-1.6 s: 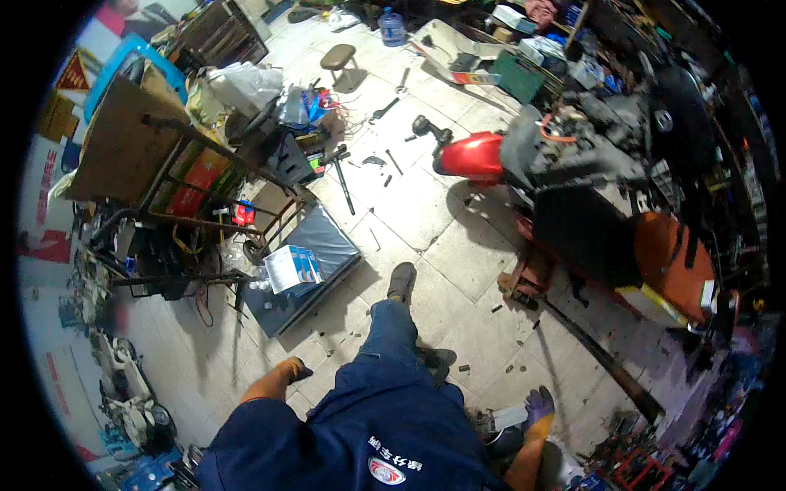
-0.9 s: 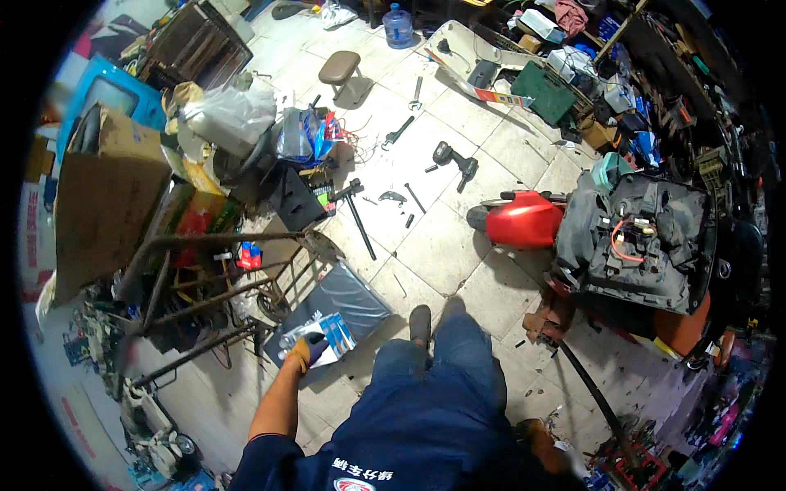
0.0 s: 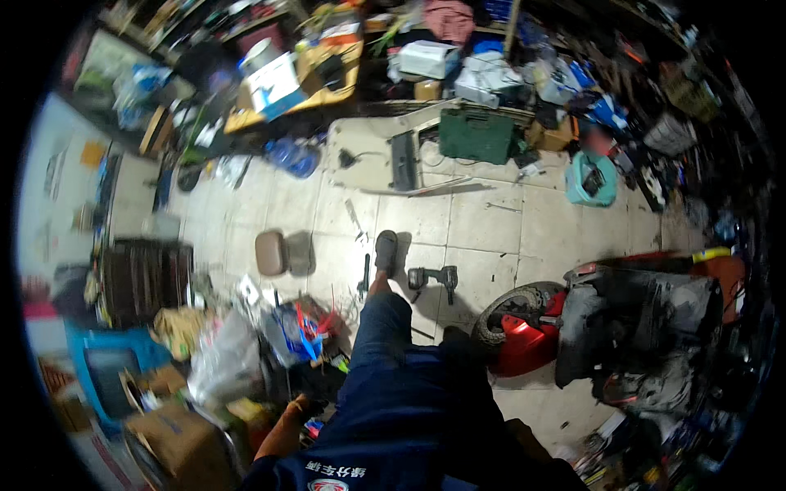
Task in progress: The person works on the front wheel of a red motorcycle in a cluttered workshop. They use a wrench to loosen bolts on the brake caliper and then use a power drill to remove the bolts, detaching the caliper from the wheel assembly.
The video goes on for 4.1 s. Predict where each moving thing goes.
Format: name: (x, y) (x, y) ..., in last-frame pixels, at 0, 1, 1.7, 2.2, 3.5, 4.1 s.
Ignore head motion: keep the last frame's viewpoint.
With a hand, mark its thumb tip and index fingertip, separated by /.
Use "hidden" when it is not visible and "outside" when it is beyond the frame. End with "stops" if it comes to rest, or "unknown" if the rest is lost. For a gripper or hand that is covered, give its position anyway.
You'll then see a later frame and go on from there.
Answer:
black brake caliper: hidden hidden hidden hidden (552, 299) (527, 274)
left hand: (322, 401)/(328, 398) (312, 170)/(312, 172) (405, 280)/(416, 284) (438, 283)/(443, 289) (553, 297)/(561, 297) (530, 270)/(532, 277)
right hand: (497, 429)/(496, 433) (279, 369)/(280, 372) (256, 341)/(252, 341) (332, 343)/(330, 344) (469, 347)/(471, 353) (474, 342)/(478, 353)

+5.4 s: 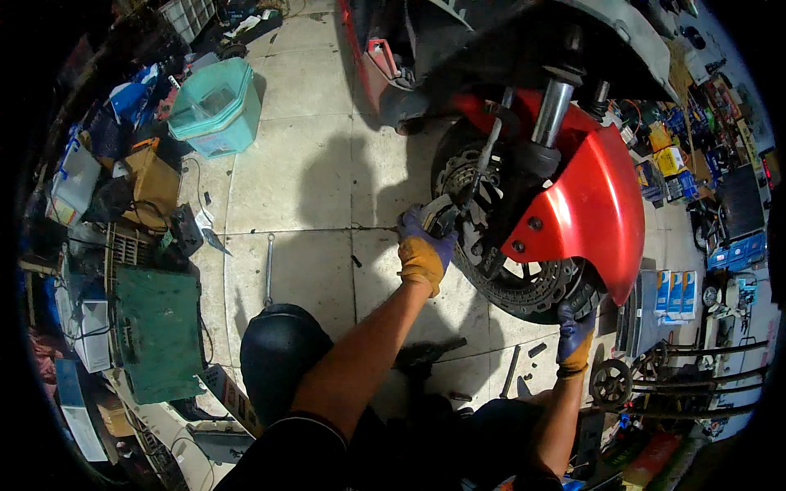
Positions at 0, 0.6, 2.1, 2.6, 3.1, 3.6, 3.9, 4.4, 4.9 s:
black brake caliper: (440, 217) (458, 242) (470, 215) (471, 221) (464, 216) (450, 222) (445, 221) (450, 214) (449, 213)
left hand: (449, 227)/(430, 206) (437, 226)/(458, 220) (459, 237)/(452, 201) (478, 243)/(459, 201) (471, 234)/(452, 196) (457, 234)/(451, 201) (453, 238)/(447, 200) (462, 230)/(456, 199) (456, 227)/(449, 199)
right hand: (563, 305)/(587, 279) (566, 305)/(589, 281) (553, 316)/(580, 293) (552, 316)/(574, 294) (554, 318)/(571, 296) (547, 320)/(564, 301) (544, 321)/(561, 303) (542, 318)/(560, 297) (541, 317)/(562, 294)

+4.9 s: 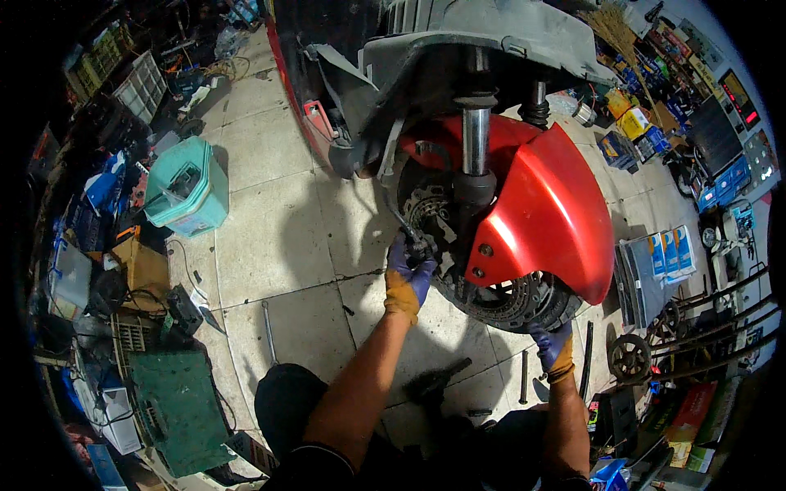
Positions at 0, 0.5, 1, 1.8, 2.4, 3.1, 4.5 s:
black brake caliper: (420, 247) (427, 242) (424, 241) (402, 230) hidden hidden hidden
motorcycle front wheel with red fender: (489, 245) (494, 248) (493, 250) (496, 273) (496, 273) (451, 245) (446, 274)
left hand: (429, 260)/(415, 235) (432, 252)/(411, 227) (433, 250)/(405, 227) (394, 271)/(392, 271) (419, 314)/(424, 308) (390, 303)/(386, 282) (373, 353)/(357, 327)
right hand: (530, 325)/(547, 296) (530, 329)/(545, 302) (538, 328)/(552, 304) (608, 314)/(615, 294) (568, 415)/(565, 414) (504, 457)/(508, 455) (515, 450)/(516, 446)

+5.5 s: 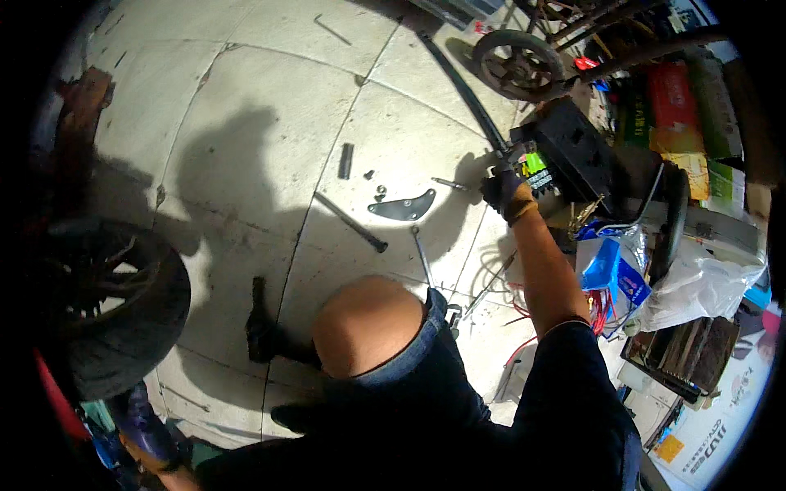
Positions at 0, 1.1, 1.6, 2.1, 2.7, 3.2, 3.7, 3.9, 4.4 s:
motorcycle front wheel with red fender: (108, 301) (99, 339) (102, 360) (102, 362) (95, 348) (91, 292) (135, 156) (134, 152) (106, 211)
left hand: (130, 390)/(116, 370) (147, 378)/(112, 355) (139, 378)/(109, 353) (137, 379)/(113, 352) (148, 360)/(108, 337) (184, 369)/(166, 342) (208, 363)/(206, 355) (261, 330)/(255, 318) (227, 334)/(220, 303)
right hand: (497, 161)/(490, 171) (432, 230)/(436, 229) (415, 219)/(417, 216) (361, 209)/(357, 193) (144, 364)/(71, 298) (101, 294)/(71, 225) (189, 98)/(177, 74) (178, 105)/(167, 83) (129, 232)/(92, 158)

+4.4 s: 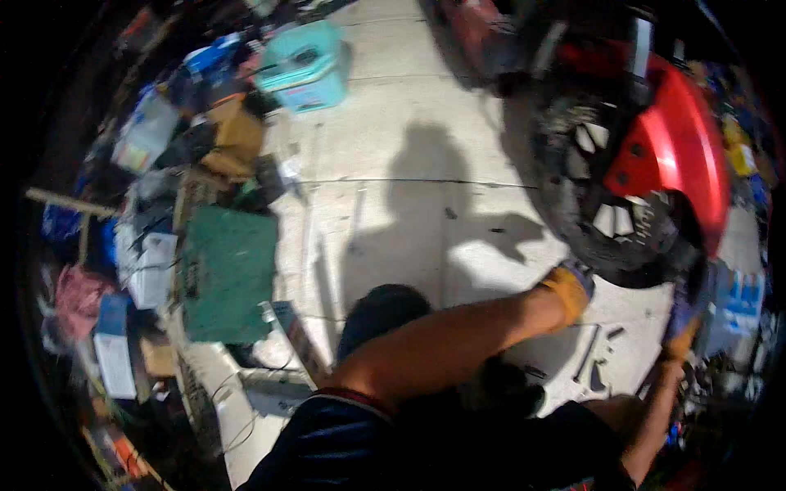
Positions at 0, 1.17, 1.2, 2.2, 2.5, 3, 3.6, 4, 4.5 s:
motorcycle front wheel with red fender: (620, 190) (635, 201) (634, 200) (631, 208) (628, 207) (610, 210) (620, 191) (613, 181) (607, 174)
left hand: (554, 310)/(568, 297) (581, 311)/(604, 274) (581, 310)/(604, 273) (582, 298)/(606, 258) (582, 299)/(608, 261) (584, 290)/(591, 255) (567, 309)/(590, 266) (556, 295)/(572, 267) (549, 300)/(569, 268)
right hand: (680, 284)/(702, 260) (639, 274)/(669, 249) (635, 275)/(666, 249) (685, 274)/(702, 259) (704, 319)/(702, 307) (642, 318)/(654, 294) (645, 280)/(662, 250) (670, 253)/(670, 234) (669, 247)/(669, 233)

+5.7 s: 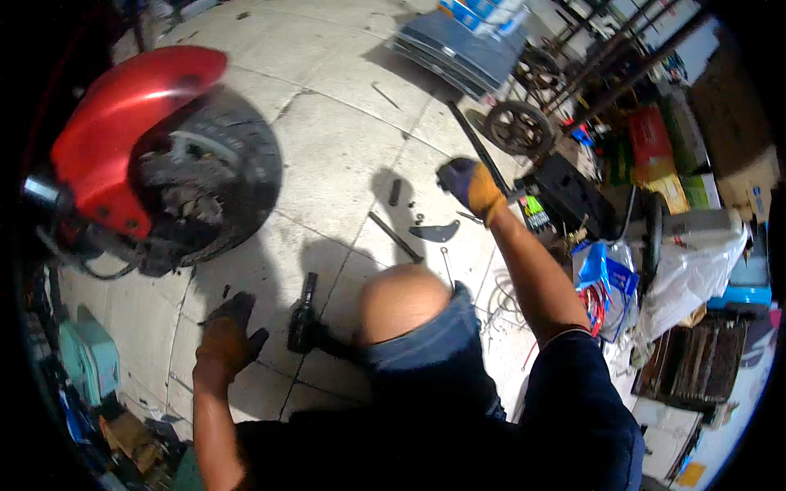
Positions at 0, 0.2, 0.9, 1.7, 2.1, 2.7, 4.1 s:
black-handled pipe wrench: hidden (469, 350) (467, 346) (467, 295) hidden hidden (451, 262)
left hand: (265, 333)/(255, 297) (264, 345)/(255, 315) (280, 334)/(271, 304) (279, 323)/(265, 296) (273, 323)/(260, 301) (309, 326)/(301, 323) (319, 317)/(306, 309)
right hand: (449, 173)/(451, 182) (494, 291)/(498, 297) (458, 364)/(463, 364) (462, 320)/(466, 320) (475, 303)/(477, 302) (475, 269)/(476, 265) (463, 271)/(465, 258)

